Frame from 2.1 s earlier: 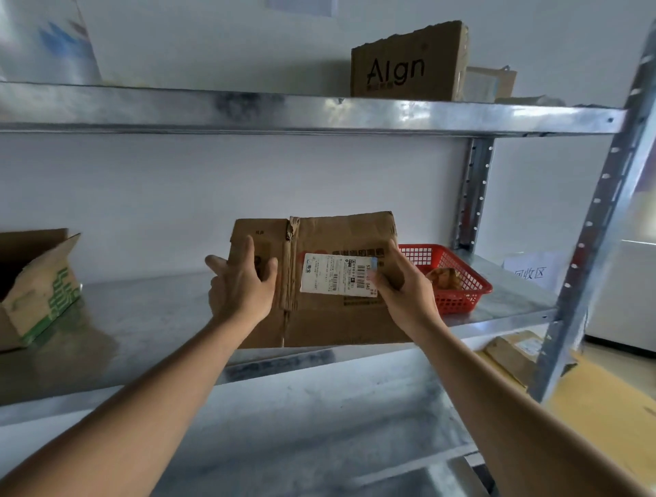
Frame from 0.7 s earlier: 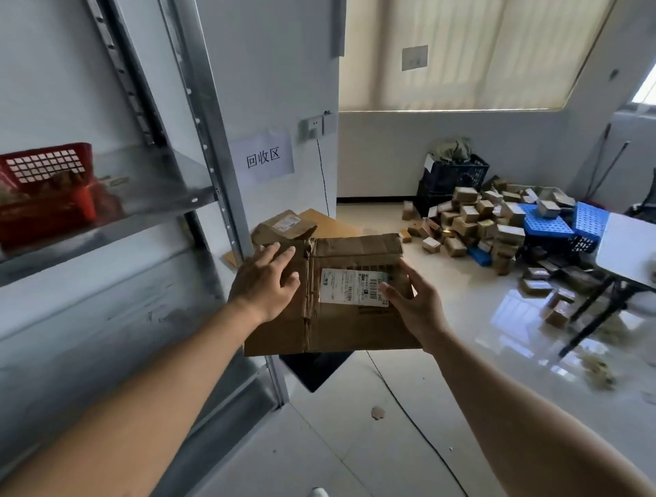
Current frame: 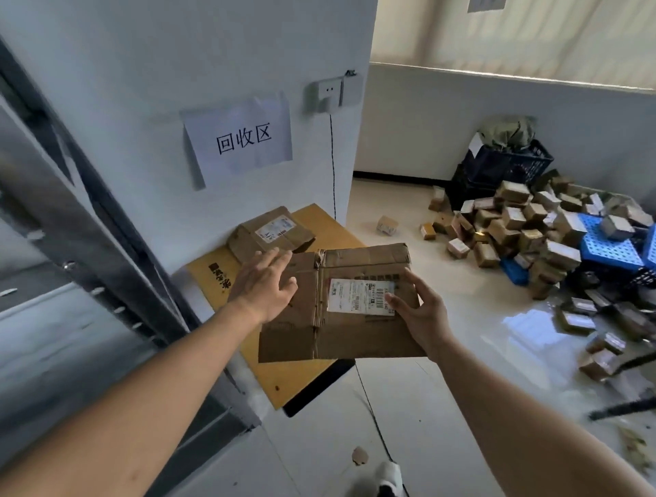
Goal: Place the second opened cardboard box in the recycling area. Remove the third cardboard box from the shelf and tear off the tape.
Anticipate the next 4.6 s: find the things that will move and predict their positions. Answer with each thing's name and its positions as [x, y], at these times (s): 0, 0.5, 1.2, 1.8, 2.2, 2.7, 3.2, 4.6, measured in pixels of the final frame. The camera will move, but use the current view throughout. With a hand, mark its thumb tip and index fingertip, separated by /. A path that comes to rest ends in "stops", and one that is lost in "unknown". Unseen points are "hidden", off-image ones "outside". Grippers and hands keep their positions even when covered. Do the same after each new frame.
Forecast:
flattened cardboard box with white label: [340, 304] [311, 244] [274, 240] [276, 251] [275, 249] stops
left hand: [295, 277]/[289, 249] [282, 232]/[266, 217] [272, 248]/[260, 232] [275, 260]/[265, 241] [272, 254]/[264, 238] [268, 217]/[255, 209] [310, 197]/[277, 178] unknown
right hand: [386, 297]/[401, 269] [340, 222]/[344, 206] [293, 223]/[294, 207] [286, 247]/[277, 235] [283, 238]/[278, 231] [282, 206]/[274, 197] [333, 182]/[305, 164] unknown

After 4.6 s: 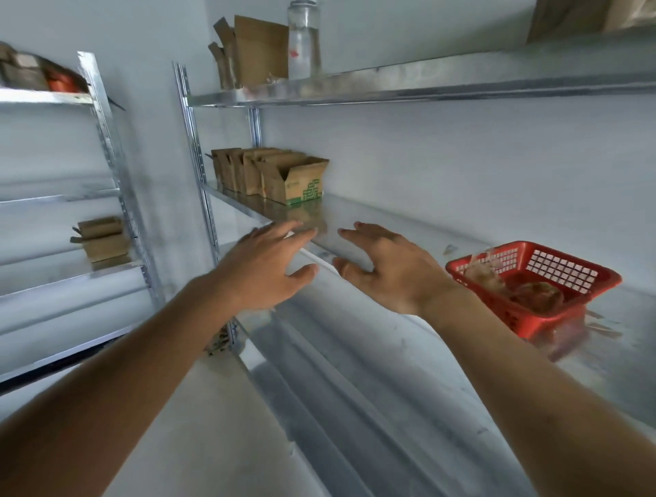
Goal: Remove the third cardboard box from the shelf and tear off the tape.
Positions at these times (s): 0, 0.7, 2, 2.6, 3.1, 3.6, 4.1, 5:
open cardboard box with green print: [294, 179] [294, 179] [288, 181] [311, 175] [356, 212] [368, 234] stops
left hand: [316, 264]/[314, 225] [251, 204]/[254, 189] [267, 194]/[269, 183] [291, 172]/[290, 149] [335, 206]/[348, 181] [349, 221]/[373, 213] [350, 226]/[370, 213] [363, 212]/[367, 218]
right hand: [337, 258]/[336, 226] [261, 199]/[266, 188] [283, 182]/[276, 175] [293, 190]/[296, 178] [345, 184]/[362, 204] [379, 221]/[383, 220] [361, 228]/[372, 215] [373, 231]/[370, 230]

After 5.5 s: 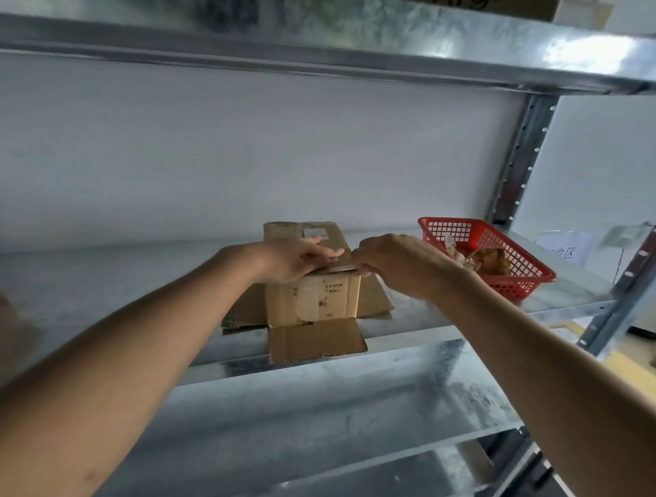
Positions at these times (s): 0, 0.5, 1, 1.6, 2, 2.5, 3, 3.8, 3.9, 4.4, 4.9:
open cardboard box with green print: [310, 285] [322, 285] [310, 282] [291, 283] [289, 274] [287, 272] [283, 274] [286, 269] [286, 269] [337, 275] [367, 273]
strip of clear packing tape: [310, 292] [349, 259] [354, 247] [314, 262] [321, 251] [322, 246] [309, 251] [320, 251] [331, 279] [427, 234] [464, 256]
left hand: [333, 255]/[347, 255] [333, 255]/[348, 258] [324, 247]/[332, 242] [301, 246]/[317, 241] [297, 237]/[297, 232] [304, 234]/[304, 229] [299, 236]/[305, 226] [302, 236]/[304, 231] [298, 235]/[305, 230] [366, 240]/[353, 239] [384, 251]/[386, 254]
right hand: [369, 266]/[354, 267] [357, 259]/[351, 249] [374, 242]/[359, 245] [330, 276]/[317, 261] [331, 258]/[329, 254] [333, 254]/[328, 245] [314, 262]/[303, 251] [328, 270]/[318, 271] [331, 279]/[323, 278] [436, 233]/[425, 238] [476, 257]/[473, 254]

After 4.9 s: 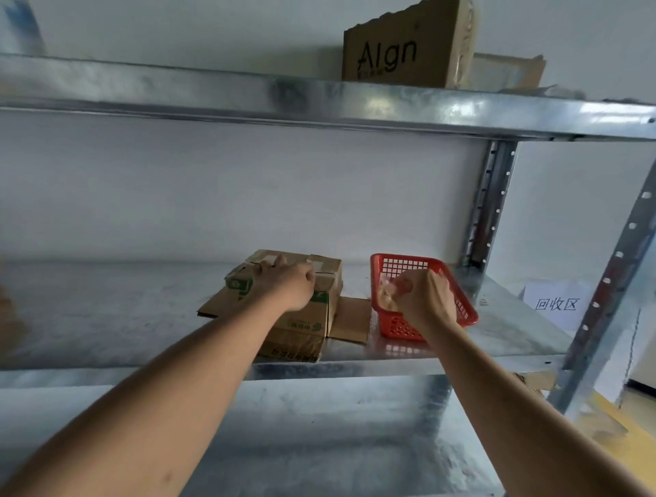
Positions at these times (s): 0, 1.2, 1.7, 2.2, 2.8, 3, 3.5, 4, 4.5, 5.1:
open cardboard box with green print: [289, 300] [290, 301] [291, 301] [291, 301] [291, 300] [291, 300] [292, 300] [291, 300] [292, 299] [263, 303]
left hand: [306, 280]/[313, 284] [308, 272]/[310, 267] [309, 272]/[310, 269] [309, 271]/[310, 270] [308, 270]/[311, 269] [308, 270]/[310, 269] [308, 269]/[311, 266] [309, 270]/[310, 266] [310, 270]/[312, 267] [250, 271]/[268, 274]
right hand: [398, 293]/[394, 289] [378, 282]/[387, 278] [387, 291]/[393, 282] [374, 283]/[374, 285] [386, 279]/[407, 295] [403, 286]/[415, 285] [372, 287]/[379, 292] [376, 269]/[373, 263] [362, 256]/[354, 253] [317, 271]/[305, 264]

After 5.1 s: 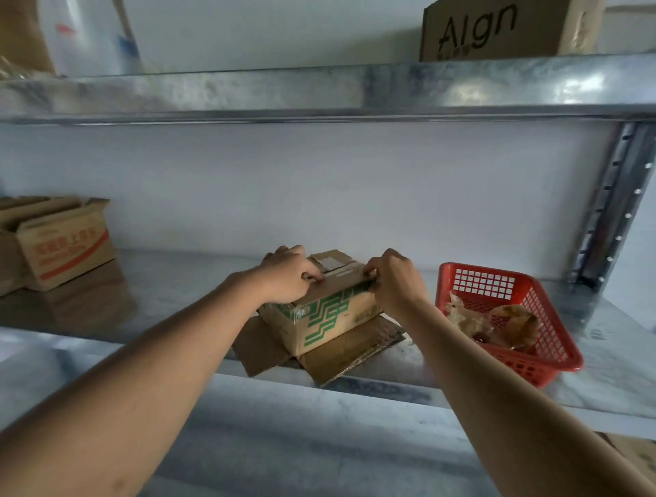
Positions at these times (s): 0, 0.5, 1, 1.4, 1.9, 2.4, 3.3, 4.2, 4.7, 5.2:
open cardboard box with green print: [320, 307] [301, 308] [305, 306] [307, 303] [317, 304] [323, 304] [328, 306] [330, 307] [322, 305] [321, 306]
left hand: [308, 274]/[326, 279] [312, 278]/[319, 274] [321, 278]/[331, 271] [324, 275]/[330, 267] [337, 277]/[342, 266] [339, 281]/[343, 269] [339, 284]/[348, 273] [335, 268]/[345, 263] stops
right hand: [378, 278]/[366, 270] [326, 272]/[326, 268] [349, 315]/[339, 293] [361, 295]/[346, 277] [356, 288]/[350, 280] [380, 289]/[373, 288] [375, 296]/[372, 308] [352, 269]/[357, 261] [326, 298]/[323, 281] [344, 289]/[338, 294]

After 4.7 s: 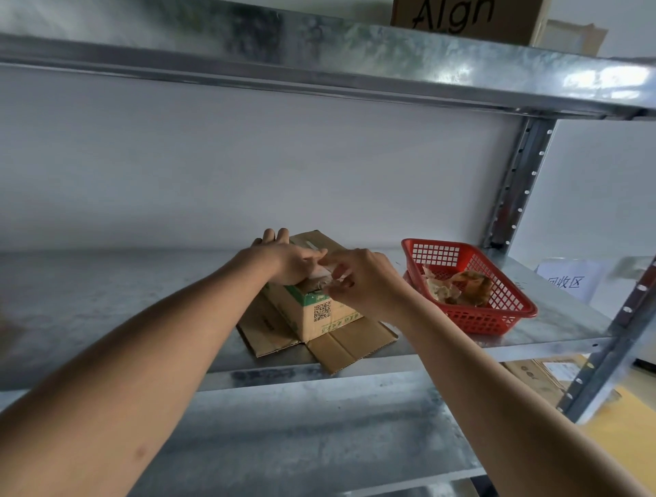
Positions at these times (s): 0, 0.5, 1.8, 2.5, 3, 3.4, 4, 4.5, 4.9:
open cardboard box with green print: [311, 293] [309, 294] [308, 293] [294, 283] stops
left hand: [324, 255]/[325, 250] [319, 254]/[324, 246] [313, 263]/[316, 246] [292, 244]/[296, 239] stops
right hand: [329, 286]/[320, 268] [348, 274]/[341, 280] [318, 285]/[315, 267] [330, 264]/[340, 261] [320, 259]/[314, 256] [326, 260]/[314, 270] [308, 270]/[315, 255] [315, 268]/[304, 248] [306, 265]/[298, 267]

